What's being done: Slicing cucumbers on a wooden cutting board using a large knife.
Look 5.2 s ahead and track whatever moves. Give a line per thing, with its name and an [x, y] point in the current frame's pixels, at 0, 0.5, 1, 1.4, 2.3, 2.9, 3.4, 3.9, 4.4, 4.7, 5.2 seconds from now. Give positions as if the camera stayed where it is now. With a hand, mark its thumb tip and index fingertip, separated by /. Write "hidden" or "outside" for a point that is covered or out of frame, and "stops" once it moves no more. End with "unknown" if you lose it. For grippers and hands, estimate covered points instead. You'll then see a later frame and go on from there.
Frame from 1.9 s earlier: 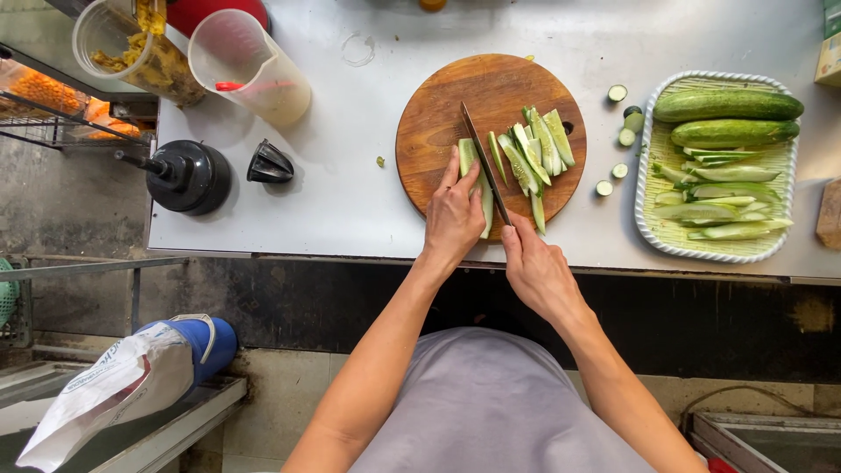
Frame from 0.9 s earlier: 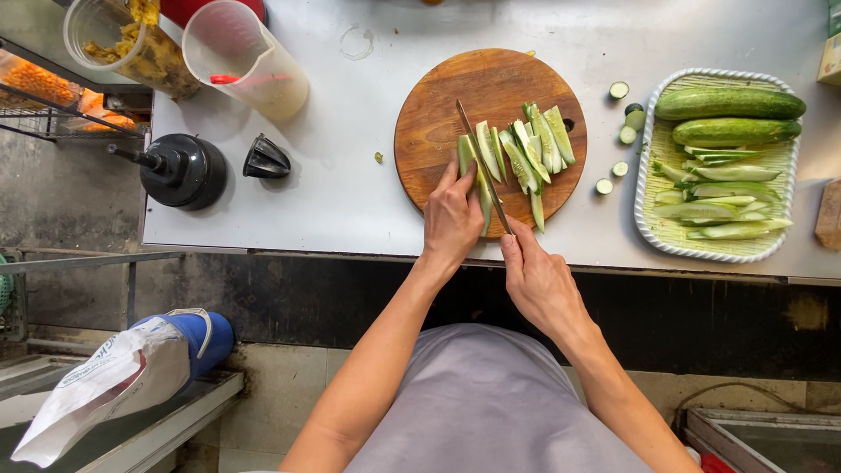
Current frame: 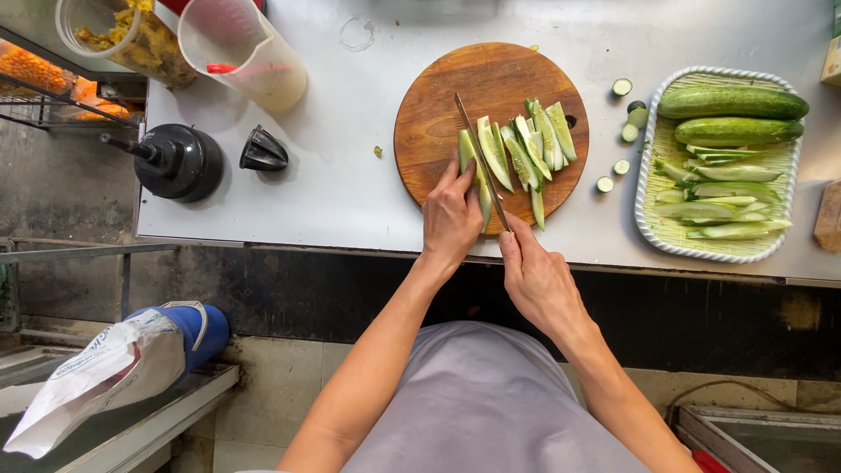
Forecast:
large knife with wooden handle: [488, 177] [484, 181] [482, 178] [483, 176] [492, 179] [492, 203] [493, 179] [482, 176] stops
right hand: [505, 236]/[506, 215] [499, 234]/[500, 214] [500, 235]/[503, 213] [498, 234]/[499, 216] [507, 237]/[510, 216] [506, 256]/[510, 234] [506, 235]/[509, 215] [498, 235]/[502, 212] [497, 224]/[498, 205] [498, 231]/[502, 212] [492, 234]/[494, 215]

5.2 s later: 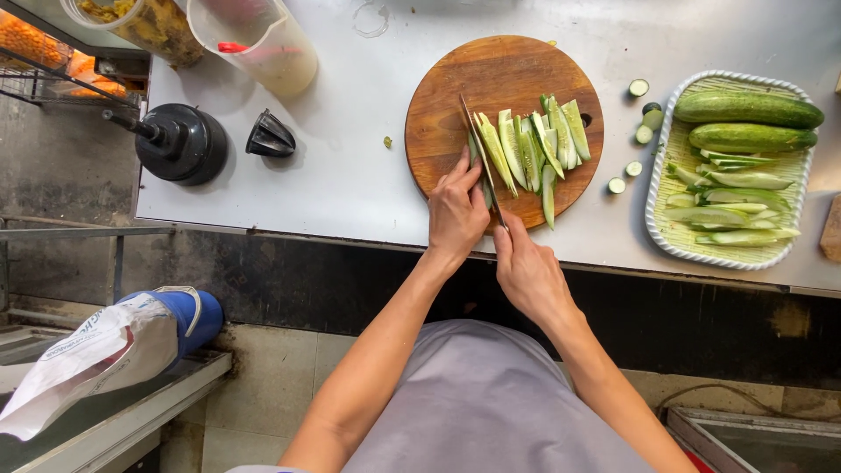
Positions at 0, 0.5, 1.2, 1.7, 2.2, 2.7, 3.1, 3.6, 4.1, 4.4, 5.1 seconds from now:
long cucumber wedge: [480, 168] [480, 174] [477, 179] [474, 176] [476, 172] [469, 173] [468, 173] [469, 173] [469, 177] [471, 178] [504, 170]
left hand: [473, 190]/[477, 158] [474, 186]/[477, 155] [470, 192]/[467, 164] [471, 180]/[471, 153] [470, 187]/[470, 157] [471, 181]/[470, 151] [468, 188]/[468, 154] [467, 188]/[466, 150] [463, 190]/[465, 152] [462, 192]/[464, 153] [451, 184]/[453, 152]

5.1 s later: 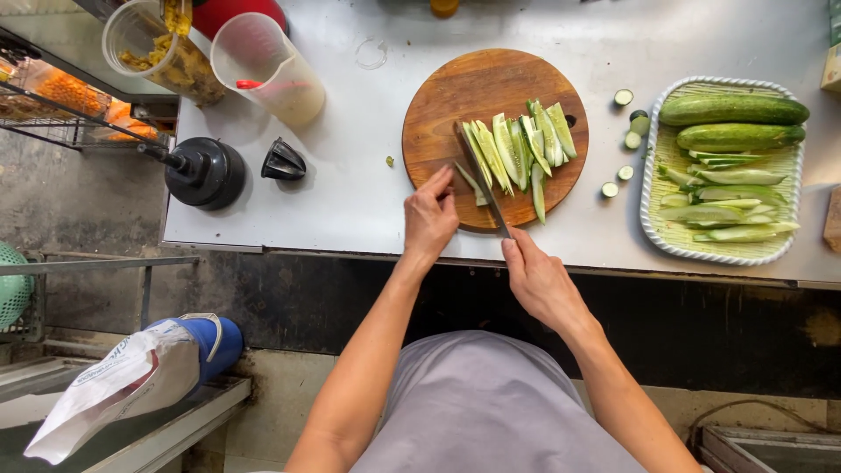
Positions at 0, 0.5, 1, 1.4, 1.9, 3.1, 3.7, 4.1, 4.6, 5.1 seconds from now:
large knife with wooden handle: [486, 193] [496, 196] [540, 169] [526, 187] [581, 171] [565, 176] [570, 180] [607, 207] [602, 233] [565, 225]
bunch of sliced cucumber strips: [520, 147] [520, 147] [520, 147] [537, 138] [522, 139] [507, 138] [500, 143] [516, 130] stops
left hand: [451, 196]/[451, 167] [472, 194]/[470, 168] [482, 191]/[487, 172] [529, 173]/[509, 149] [534, 147]/[484, 114] [519, 169]/[509, 180] [506, 144]/[490, 163] [568, 133]/[489, 97] [523, 176]/[529, 93] [533, 166]/[531, 108]
right hand: [504, 240]/[507, 225] [509, 244]/[513, 229] [544, 222]/[551, 193] [540, 243]/[543, 210] [583, 222]/[589, 200] [578, 222]/[576, 202] [588, 223]/[580, 206] [644, 241]/[616, 233] [642, 261]/[627, 277] [594, 244]/[570, 250]

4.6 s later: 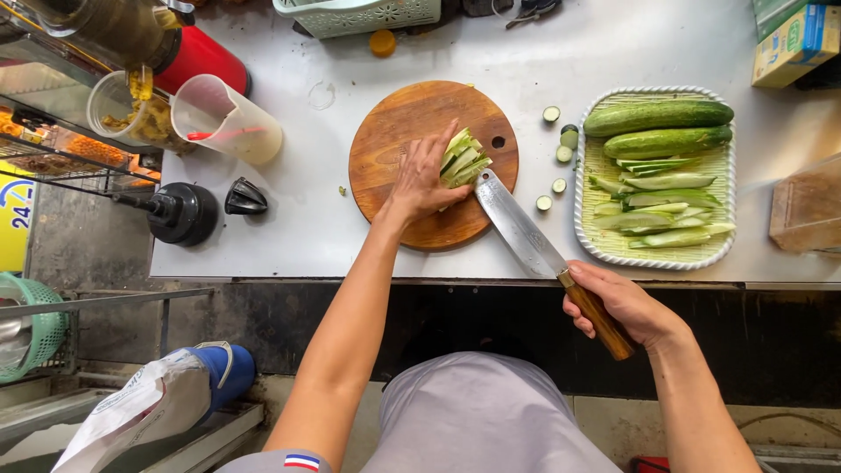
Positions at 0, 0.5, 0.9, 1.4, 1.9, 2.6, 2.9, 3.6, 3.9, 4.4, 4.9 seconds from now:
large knife with wooden handle: [534, 244] [494, 240] [479, 236] [636, 274] [765, 342] [494, 201] [443, 250] [439, 259] [438, 250] [573, 241] [461, 153]
bunch of sliced cucumber strips: [455, 162] [455, 159] [461, 165] [656, 199] [661, 188] [681, 181] stops
left hand: [466, 197]/[455, 121] [468, 187]/[454, 135] [465, 195]/[464, 139] [642, 220]/[701, 160] [688, 231]/[722, 172] [341, 193]/[332, 174] [349, 202]/[342, 181] [418, 229]/[395, 195] [421, 221]/[399, 184] [557, 177]/[563, 138] [423, 138]/[422, 132]
right hand: [573, 270]/[563, 286] [520, 256]/[504, 264] [502, 251]/[484, 254] [654, 308]/[630, 310] [785, 409]/[750, 394] [503, 258]/[508, 228] [467, 304]/[471, 276] [451, 298]/[445, 285] [457, 292]/[449, 276] [573, 286]/[565, 270] [477, 212]/[479, 178]

